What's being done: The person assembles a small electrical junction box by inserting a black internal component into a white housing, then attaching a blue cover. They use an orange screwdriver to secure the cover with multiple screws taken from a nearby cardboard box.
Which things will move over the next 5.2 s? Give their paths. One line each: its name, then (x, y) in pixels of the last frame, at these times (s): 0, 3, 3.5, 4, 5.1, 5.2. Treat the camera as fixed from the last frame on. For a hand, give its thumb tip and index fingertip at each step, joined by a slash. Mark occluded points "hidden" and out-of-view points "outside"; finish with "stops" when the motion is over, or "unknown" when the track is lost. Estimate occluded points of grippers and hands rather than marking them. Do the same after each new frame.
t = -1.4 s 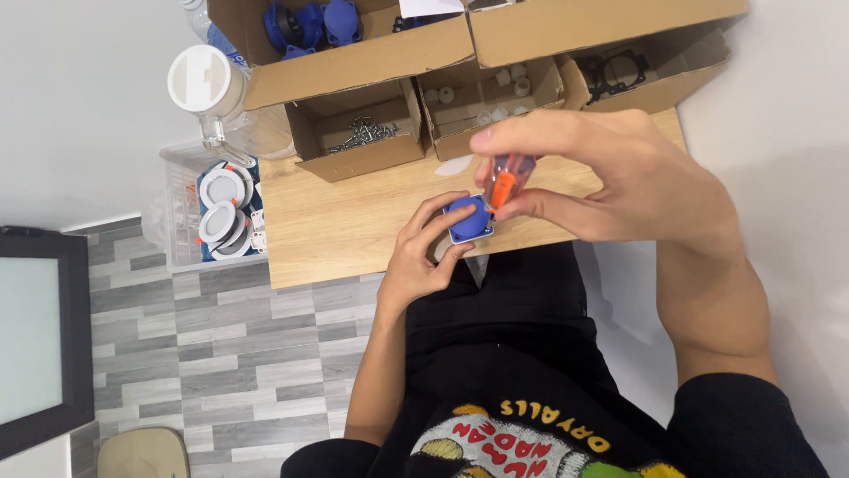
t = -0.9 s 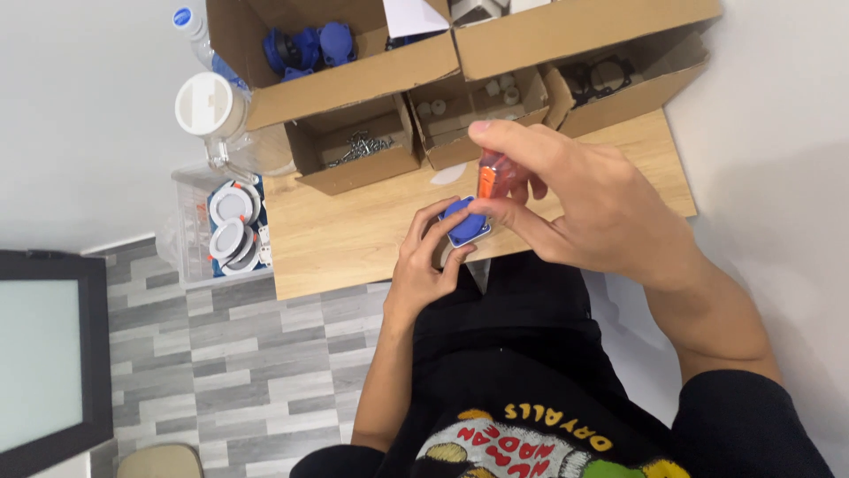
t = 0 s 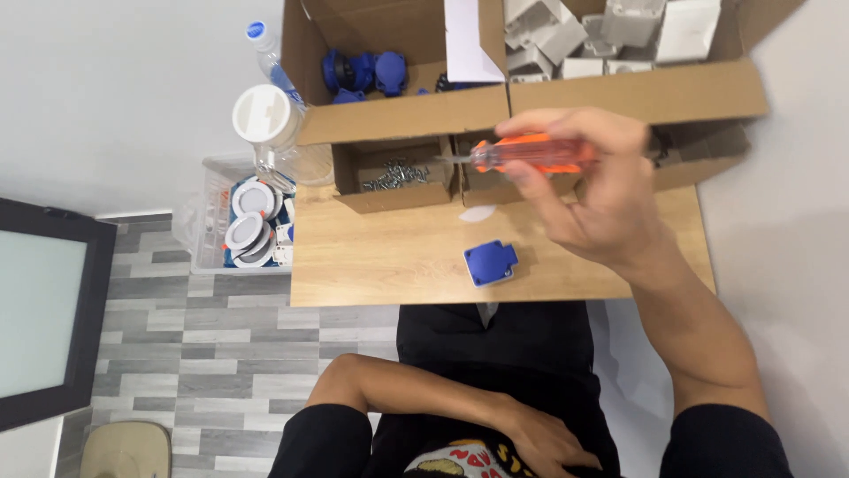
orange screwdriver: (501, 155) (778, 35) (771, 81) (765, 129) (622, 271) (614, 277)
small silver screw: hidden (475, 52) (451, 25) (523, 185) (521, 316) (517, 328)
left hand: outside/(597, 474) (464, 17)/(457, 8) (470, 32)/(450, 19) (532, 177)/(514, 112) (461, 297)/(514, 272) (476, 299)/(516, 269)
right hand: (514, 165)/(544, 132) outside unknown

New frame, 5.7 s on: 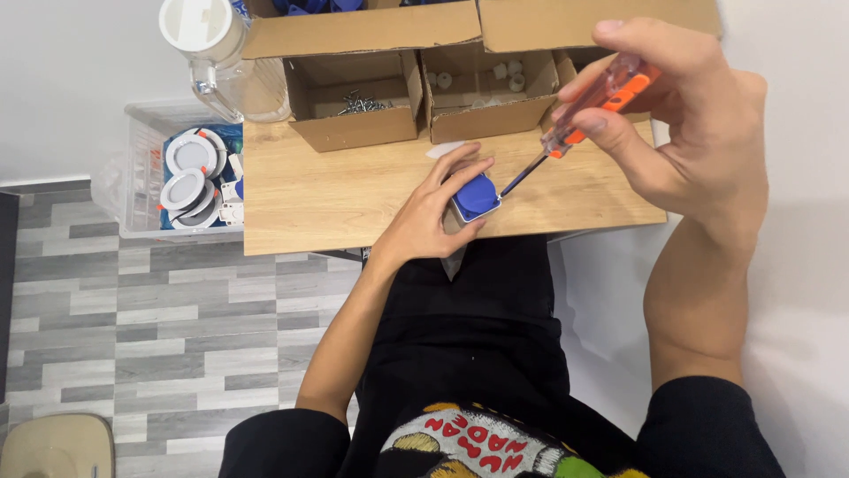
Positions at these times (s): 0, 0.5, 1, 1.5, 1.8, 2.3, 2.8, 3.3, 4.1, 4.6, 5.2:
orange screwdriver: (573, 129) (554, 134) (564, 126) (564, 136) (565, 125) (567, 130) (556, 130) stops
small silver screw: (499, 198) (507, 193) (512, 194) (518, 192) (519, 193) (512, 196) stops
right hand: (576, 106)/(604, 35) (562, 143)/(569, 47) (503, 136)/(551, 58) (564, 150)/(560, 61) (516, 141)/(551, 65) (573, 138)/(557, 55) (517, 136)/(548, 68) (554, 148)/(556, 55) (490, 147)/(568, 68) (554, 157)/(558, 66) (489, 157)/(551, 65)

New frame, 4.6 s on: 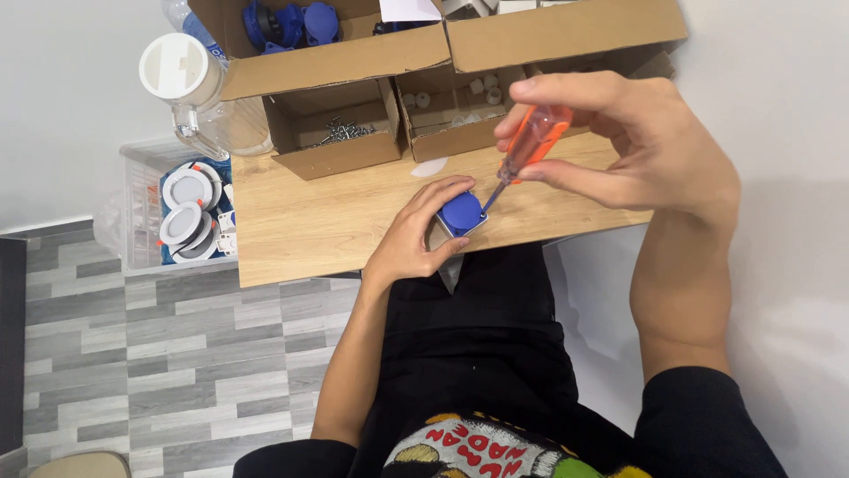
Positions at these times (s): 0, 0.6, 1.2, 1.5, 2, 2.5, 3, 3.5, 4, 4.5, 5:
orange screwdriver: (521, 155) (527, 150) (522, 152) (528, 147) (524, 157) (532, 149) (522, 157) (518, 159) (518, 164) (532, 148) (623, 170)
small silver screw: (483, 214) (485, 213) (486, 214) (486, 216) (484, 217) (486, 216) (486, 219) (489, 231) (498, 254) (497, 250) hidden
right hand: (526, 175)/(517, 91) (465, 178)/(513, 88) (507, 174)/(505, 102) (474, 161)/(509, 90) (542, 159)/(511, 81) (480, 163)/(508, 93) (530, 159)/(504, 97) (480, 154)/(498, 105) (511, 174)/(502, 91) (497, 129)/(541, 72) (623, 101)/(744, 77)

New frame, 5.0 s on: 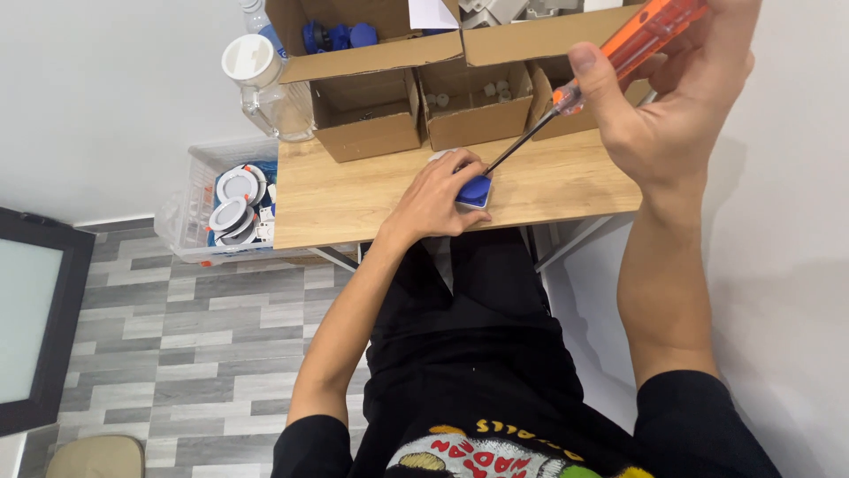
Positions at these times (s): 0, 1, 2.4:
orange screwdriver: (584, 88) outside (414, 61)
left hand: (491, 219)/(487, 173) (537, 356)/(553, 341) (486, 332)/(493, 340)
right hand: (580, 32)/outside outside (419, 77)/(434, 67)

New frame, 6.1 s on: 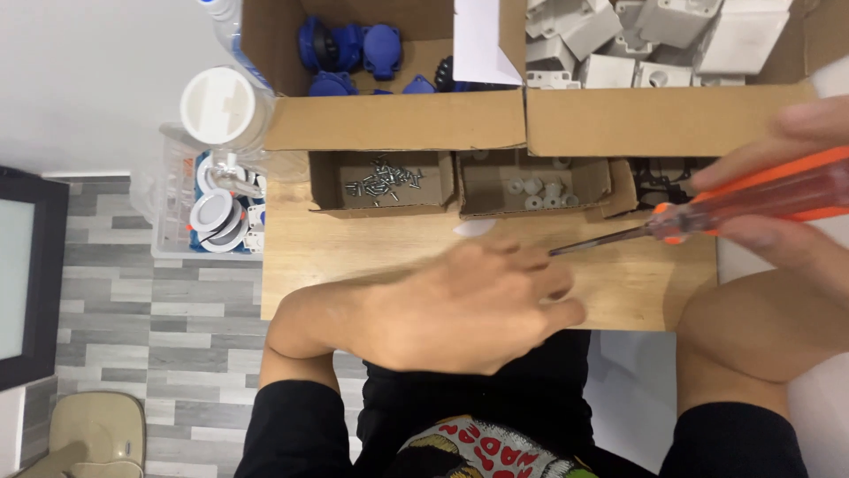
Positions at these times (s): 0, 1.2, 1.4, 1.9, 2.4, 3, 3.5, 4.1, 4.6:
white junction box with blue cover: hidden (525, 291) (524, 293) (512, 281) (492, 283) (507, 284) stops
orange screwdriver: (703, 216) (655, 250) (645, 248) (629, 240) (631, 208) (629, 252) (638, 233) (651, 288) (630, 272)
small silver screw: hidden (560, 260) (570, 256) (597, 243) (596, 245) (594, 246) (608, 244) hidden hidden
left hand: (513, 315)/(559, 305) (537, 329)/(518, 261) (541, 342)/(558, 258) (525, 333)/(558, 258) (525, 324)/(562, 247) (532, 323)/(555, 268) (531, 323)/(555, 268) (538, 323)/(552, 273) (523, 319)/(555, 271)
right hand: (735, 218)/(759, 111) (661, 282)/(653, 197) (649, 282)/(627, 202) (618, 260)/(596, 209) (552, 282)/(552, 205) (612, 274)/(596, 223) (614, 299)/(587, 183) (665, 290)/(606, 255) (573, 299)/(587, 224)

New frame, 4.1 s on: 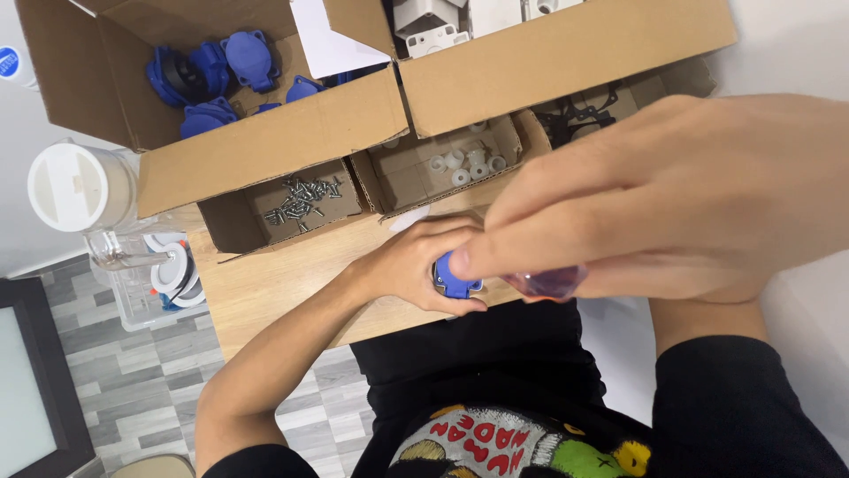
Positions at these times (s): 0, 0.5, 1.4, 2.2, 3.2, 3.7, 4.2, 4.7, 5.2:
white junction box with blue cover: (455, 276) (458, 273) (458, 273) (461, 269) (452, 281) (454, 285) (454, 285) (440, 318) (420, 352)
orange screwdriver: (541, 281) (514, 270) (511, 267) (521, 260) (427, 197) (325, 205) (321, 208) (376, 196) (414, 230)
left hand: (486, 312)/(488, 255) (477, 306)/(495, 249) (467, 266)/(483, 255) (470, 264)/(487, 234) (467, 275)/(469, 267) (466, 274)/(477, 262) (467, 275)/(475, 263) (479, 322)/(481, 287) (286, 279)/(256, 274)
right hand: (564, 273)/(477, 262) (466, 314)/(452, 230) (479, 288)/(442, 237) (522, 296)/(447, 233) (466, 223)/(455, 169) (333, 219)/(332, 202) (331, 224)/(324, 202) (387, 215)/(397, 192) (441, 250)/(463, 217)

